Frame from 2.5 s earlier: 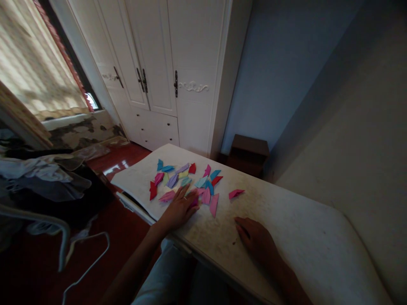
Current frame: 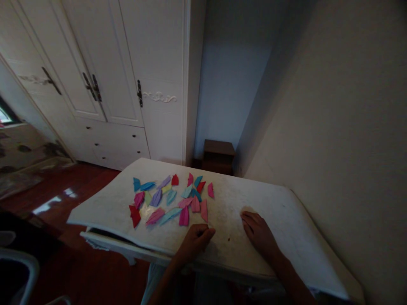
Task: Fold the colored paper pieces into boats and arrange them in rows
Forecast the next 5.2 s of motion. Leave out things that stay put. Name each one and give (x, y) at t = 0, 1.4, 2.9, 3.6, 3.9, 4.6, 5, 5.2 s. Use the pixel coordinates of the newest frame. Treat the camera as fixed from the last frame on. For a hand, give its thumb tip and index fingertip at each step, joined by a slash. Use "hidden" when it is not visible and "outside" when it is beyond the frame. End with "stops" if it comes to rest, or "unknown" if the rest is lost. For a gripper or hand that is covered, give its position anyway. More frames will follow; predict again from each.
pink paper boat: (156, 216) (156, 216) (156, 216) (150, 219) (154, 225) (194, 215) (243, 207) (257, 199)
left hand: (215, 227)/(205, 244) (215, 226)/(207, 242) (155, 225)/(153, 214) (142, 225)/(146, 225) (144, 226)/(151, 237) (191, 222)/(190, 220) (240, 208)/(233, 210) (253, 201)/(248, 203)
right hand: (244, 221)/(239, 216) (253, 229)/(248, 224) (255, 230)/(254, 226) (253, 229)/(253, 226) (253, 229)/(253, 226) (254, 227)/(250, 225) stops

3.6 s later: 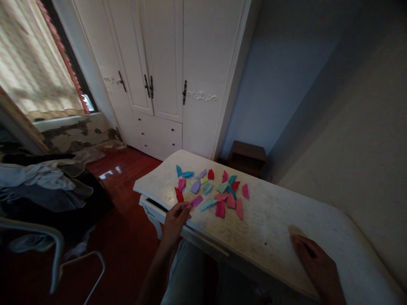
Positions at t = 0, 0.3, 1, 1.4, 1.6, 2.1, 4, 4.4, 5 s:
pink paper boat: (196, 202) (200, 207) (237, 208) (290, 214) (305, 210) (318, 216) (342, 212) stops
left hand: (191, 205)/(191, 206) (193, 206)/(195, 217) (236, 213)/(230, 212) (287, 214)/(276, 214) (300, 211)/(292, 212) (309, 208)/(312, 210) (350, 219)/(344, 205) (342, 211)/(338, 201) (310, 230)/(313, 231)

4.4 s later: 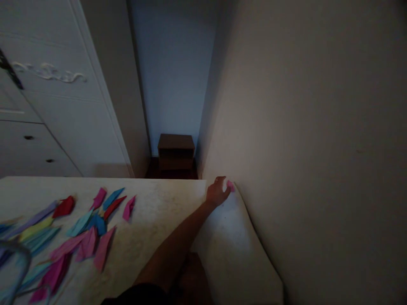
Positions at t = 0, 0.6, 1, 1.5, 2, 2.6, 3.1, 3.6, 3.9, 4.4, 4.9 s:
pink paper boat: (87, 244) (87, 244) (87, 244) (87, 244) (85, 249) (72, 257) (66, 264) (66, 275) (55, 277) (126, 227) (191, 200)
left hand: (228, 188)/(226, 179) (195, 232)/(199, 231) (133, 290)/(144, 282) outside outside outside outside outside outside outside outside
right hand: (158, 291)/(160, 292) (169, 296)/(164, 302) (159, 284)/(160, 273) (86, 259)/(90, 241) (89, 257)/(87, 239) (82, 256)/(86, 250) (83, 258)/(86, 259) (79, 270)/(95, 267) (68, 269)/(94, 260) (138, 226)/(150, 224) unknown

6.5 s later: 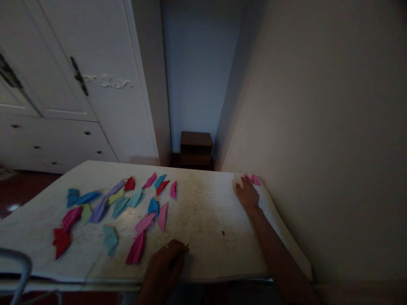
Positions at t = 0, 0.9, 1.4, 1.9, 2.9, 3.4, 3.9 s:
lavender paper boat: (99, 211) (99, 211) (99, 211) (99, 211) (101, 211) (82, 214) (192, 185)
right hand: (238, 183)/(240, 177) (131, 282)/(125, 281) outside/(117, 294) (130, 258)/(139, 260) (200, 231)/(202, 231) (198, 231)/(199, 232) (198, 231)/(195, 232)

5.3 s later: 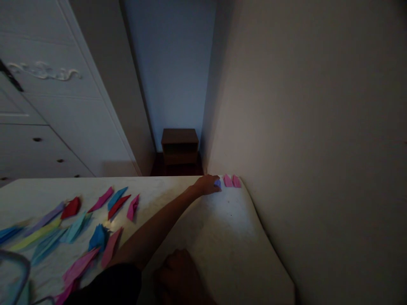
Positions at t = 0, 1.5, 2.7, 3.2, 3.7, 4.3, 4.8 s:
blue paper boat: (99, 238) (99, 238) (98, 240) (102, 232) (199, 193) (200, 191) (203, 182)
left hand: (220, 191)/(219, 180) outside (106, 304)/outside (108, 299)/outside (114, 298)/outside (116, 297)/outside (115, 299)/outside
right hand: (150, 292)/(156, 283) (140, 270)/(141, 265) (103, 227)/(106, 229) (108, 219)/(121, 216) (202, 184)/(199, 184) (186, 203)/(196, 188) (193, 191)/(203, 183)

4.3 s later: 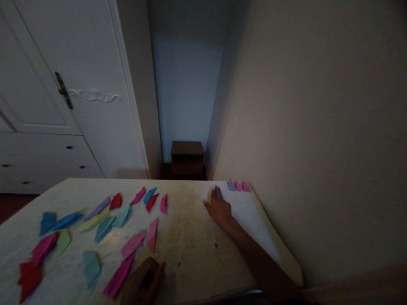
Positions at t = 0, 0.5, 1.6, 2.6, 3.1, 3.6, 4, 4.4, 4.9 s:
blue paper boat: (218, 191) (219, 185) (223, 183) (224, 187) stops
light teal paper boat: (104, 228) (104, 228) (104, 228) (104, 228) (104, 228) (104, 228) (105, 226) (95, 232) (132, 213)
left hand: (165, 265)/(155, 283) (165, 267)/(155, 285) (166, 266)/(157, 282) (165, 266)/(159, 283) (161, 267)/(151, 287) (101, 238)/(95, 232) (95, 240)/(103, 234) (88, 237)/(91, 237) (123, 217)/(122, 216)
right hand: (206, 202)/(212, 190) (211, 192)/(218, 187) (216, 190)/(221, 184) (189, 215)/(185, 216) (186, 223)/(189, 229) (183, 229)/(198, 236) (185, 227)/(198, 234) (185, 226)/(196, 234) (185, 223)/(197, 232)

